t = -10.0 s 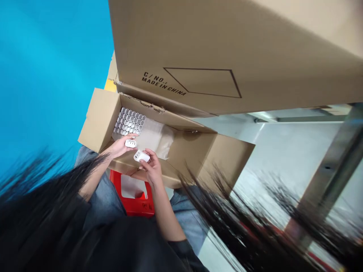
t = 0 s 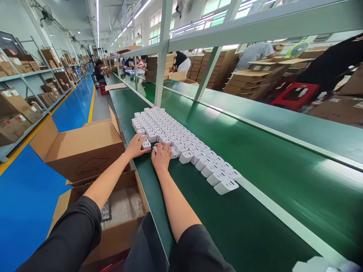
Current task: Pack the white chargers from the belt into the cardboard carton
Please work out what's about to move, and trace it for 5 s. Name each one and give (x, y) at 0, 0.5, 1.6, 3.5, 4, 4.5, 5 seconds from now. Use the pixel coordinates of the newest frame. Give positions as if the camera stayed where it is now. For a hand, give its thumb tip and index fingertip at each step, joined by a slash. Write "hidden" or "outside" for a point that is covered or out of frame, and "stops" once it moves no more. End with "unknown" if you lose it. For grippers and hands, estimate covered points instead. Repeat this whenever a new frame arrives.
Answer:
row of three white chargers: (145, 142) (138, 144) (41, 223) (97, 232) (94, 229) (91, 225) (91, 225)
left hand: (150, 149)/(147, 136) (141, 149)/(136, 135) outside/(31, 211) unknown
right hand: (155, 150)/(155, 146) (154, 150)/(156, 143) (16, 260)/(36, 233) (94, 230)/(98, 230) unknown

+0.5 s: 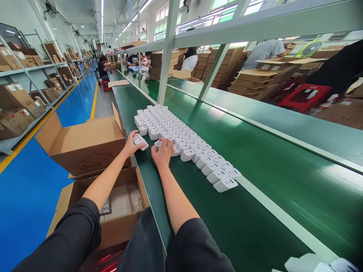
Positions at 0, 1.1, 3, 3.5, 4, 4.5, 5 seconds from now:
row of three white chargers: (140, 141) (48, 211) (98, 224) (95, 221) (93, 217) (93, 217) hidden
left hand: (143, 145)/(139, 132) (5, 227)/(39, 200) unknown
right hand: (156, 147)/(159, 140) (27, 241)/(44, 219) (95, 222)/(99, 223) unknown

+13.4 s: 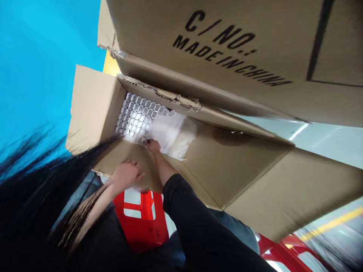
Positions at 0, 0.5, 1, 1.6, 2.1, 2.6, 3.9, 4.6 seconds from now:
single white charger: (145, 142) (140, 140) (136, 139) (136, 139) hidden hidden hidden hidden
left hand: (142, 173)/(138, 170) (142, 174)/(138, 170) (143, 175)/(139, 170) (142, 174)/(139, 170) (138, 163)/(136, 159) (150, 183)/(145, 173) unknown

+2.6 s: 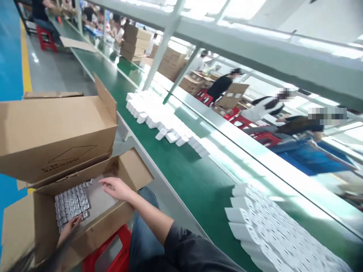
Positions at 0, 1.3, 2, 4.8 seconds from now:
row of four white chargers: (199, 147) (197, 140) (117, 227) (94, 225)
left hand: (82, 217)/(83, 219) (141, 222)/(136, 207) (118, 253)/(114, 218) (91, 228)/(89, 230)
right hand: (104, 190)/(98, 185) (211, 124)/(183, 130) (116, 194)/(98, 217) (94, 220)/(99, 211)

